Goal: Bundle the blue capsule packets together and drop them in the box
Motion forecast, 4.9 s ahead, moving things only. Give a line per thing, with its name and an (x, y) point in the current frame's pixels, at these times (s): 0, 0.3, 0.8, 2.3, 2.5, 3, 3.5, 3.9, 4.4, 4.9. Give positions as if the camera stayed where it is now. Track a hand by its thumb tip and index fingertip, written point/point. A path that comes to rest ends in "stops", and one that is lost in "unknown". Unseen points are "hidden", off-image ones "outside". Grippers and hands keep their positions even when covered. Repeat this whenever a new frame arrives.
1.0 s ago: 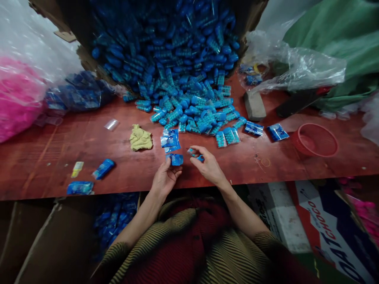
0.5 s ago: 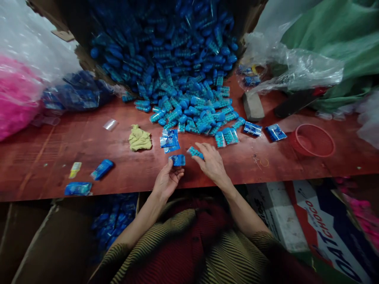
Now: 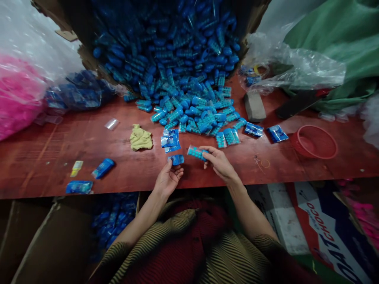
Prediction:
blue capsule bottle: (198, 153) (194, 160) (192, 162) (185, 165) (185, 167) (186, 167) (184, 168) (157, 162) (107, 163) (107, 163)
blue label sleeve: (176, 159) (177, 160) (177, 160) (179, 160) (181, 163) (183, 165) (182, 167) (156, 161) (106, 164) (106, 164)
left hand: (172, 160)/(175, 162) (174, 158)/(176, 162) (173, 159)/(176, 162) (182, 161)/(184, 159) (185, 165)/(187, 161) (188, 169)/(192, 168) (190, 171)/(193, 170) (154, 160)/(165, 161) (160, 163)/(163, 162) (139, 148)/(130, 139)
right hand: (201, 153)/(197, 149) (197, 161)/(194, 154) (197, 165)/(192, 158) (187, 171)/(188, 152) (188, 178)/(185, 151) (189, 180)/(182, 158) (189, 178)/(183, 160) (185, 169)/(181, 158) (171, 143)/(170, 142) (142, 147)/(139, 131)

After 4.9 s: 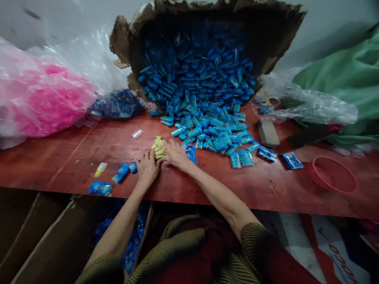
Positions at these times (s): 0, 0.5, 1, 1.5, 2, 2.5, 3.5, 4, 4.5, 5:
left hand: (159, 158)/(153, 149) (167, 158)/(159, 148) (186, 168)/(184, 161) (192, 163)/(188, 162) (189, 163)/(187, 164) (192, 165)/(192, 165) (188, 165)/(186, 165) (189, 162)/(187, 165) (187, 161)/(185, 162) (199, 164)/(198, 163)
right hand: (163, 157)/(162, 143) (179, 157)/(179, 149) (190, 157)/(189, 153) (191, 160)/(190, 154) (195, 153)/(193, 161) (202, 159)/(199, 153) (194, 154)/(191, 153) (203, 163)/(200, 162) (199, 156)/(192, 154) (200, 160)/(200, 165)

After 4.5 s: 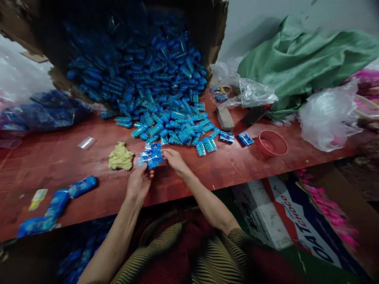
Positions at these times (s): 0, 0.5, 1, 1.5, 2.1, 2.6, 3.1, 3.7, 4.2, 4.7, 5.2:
blue capsule bottle: (201, 148) (201, 148) (201, 148) (199, 148) (189, 159) (185, 163) (189, 158) (189, 158) (185, 162) (184, 163) (179, 167)
blue label sleeve: (153, 162) (164, 161) (173, 165) (169, 168) (168, 168) (168, 167) (169, 169) (171, 173) (164, 170) stops
left hand: (151, 162)/(149, 162) (163, 161)/(162, 161) (171, 164)/(169, 166) (165, 169)/(166, 172) (162, 170)/(166, 174) (162, 168)/(166, 171) (164, 169)/(168, 172) (167, 171)/(167, 174) (159, 170)/(161, 175) (156, 171)/(160, 175) (156, 169)/(160, 173)
right hand: (163, 153)/(157, 153) (164, 158)/(165, 162) (176, 157)/(176, 168) (195, 152)/(197, 145) (189, 156)/(189, 151) (180, 166)/(177, 152) (175, 171)/(170, 159) (178, 171)/(169, 158) (186, 165)/(183, 158) (183, 165)/(182, 162) (178, 168)/(177, 163)

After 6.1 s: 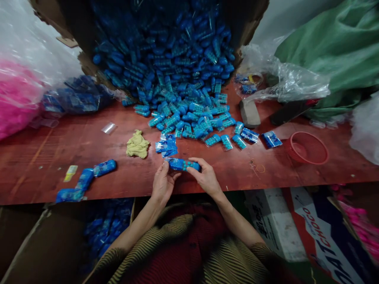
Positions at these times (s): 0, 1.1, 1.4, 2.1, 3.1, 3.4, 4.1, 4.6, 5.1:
blue capsule bottle: (188, 166) (182, 173) (182, 173) (180, 171) (176, 170) (174, 170) (168, 168) (123, 163) (122, 159)
blue label sleeve: (176, 164) (179, 167) (180, 169) (177, 168) (173, 168) (173, 168) (166, 167) (122, 163) (121, 159)
left hand: (170, 160)/(171, 162) (180, 174)/(181, 166) (181, 174)/(183, 170) (180, 170)/(181, 171) (177, 168)/(181, 170) (175, 167)/(180, 170) (170, 166)/(173, 168) (117, 165)/(125, 163) (148, 148)/(142, 140)
right hand: (188, 167)/(188, 159) (183, 186)/(180, 157) (184, 184)/(178, 163) (184, 182)/(178, 160) (180, 177)/(176, 166) (179, 176)/(178, 169) (177, 177)/(175, 167) (166, 153)/(162, 145) (169, 156)/(167, 153)

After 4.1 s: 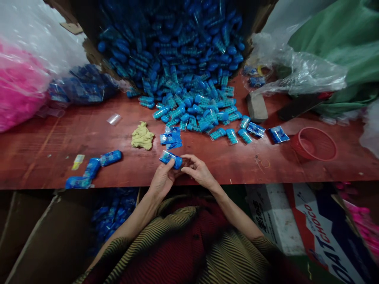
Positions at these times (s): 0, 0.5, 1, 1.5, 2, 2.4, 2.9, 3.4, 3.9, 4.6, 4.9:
blue capsule bottle: (172, 160) (128, 154) (127, 150) (127, 150) (127, 150) (127, 150) (127, 150) (103, 156) stops
blue label sleeve: (170, 159) (126, 154) (126, 150) (126, 150) (126, 150) (126, 150) (126, 150) (104, 156) stops
blue capsule bottle: (245, 121) (245, 121) (245, 121) (249, 118) (240, 124) (237, 139) (235, 144) (233, 148) stops
left hand: (174, 158)/(177, 159) (123, 155)/(130, 153) (152, 140)/(147, 132) (179, 154)/(176, 144) (183, 154)/(182, 146) (181, 149)/(180, 141) (165, 141)/(158, 131) (134, 148)/(128, 139) (153, 144)/(148, 135) (169, 146)/(169, 146) (170, 144)/(170, 143)
right hand: (181, 168)/(179, 159) (170, 145)/(166, 138) (174, 148)/(171, 145) (240, 121)/(242, 117) (228, 132)/(231, 125) (238, 131)/(236, 126) (219, 136)/(216, 131) (140, 146)/(140, 139) (165, 140)/(161, 135) (173, 152)/(170, 146) (174, 144)/(172, 144)

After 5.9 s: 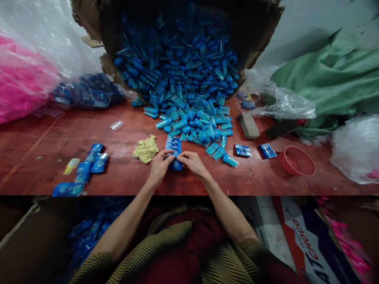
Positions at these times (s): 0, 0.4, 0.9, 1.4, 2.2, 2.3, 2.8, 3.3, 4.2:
blue capsule bottle: (230, 160) (230, 160) (230, 160) (225, 160) (202, 164) (201, 164) (196, 167) (189, 173) (187, 171)
blue label sleeve: (176, 163) (178, 164) (187, 163) (182, 170) (186, 169) (186, 169) (184, 169) (178, 168) (184, 167)
left hand: (176, 155)/(174, 152) (181, 161)/(179, 162) (188, 162)/(187, 162) (177, 166)/(180, 170) (180, 168)/(184, 172) (180, 168)/(184, 173) (179, 166)/(181, 173) (182, 166)/(180, 168) (187, 168)/(187, 166)
right hand: (177, 157)/(177, 160) (183, 157)/(183, 162) (191, 157)/(191, 164) (226, 164)/(228, 157) (203, 167)/(205, 153) (203, 167)/(205, 154) (199, 171)/(202, 161) (189, 182)/(194, 172) (190, 178)/(187, 162)

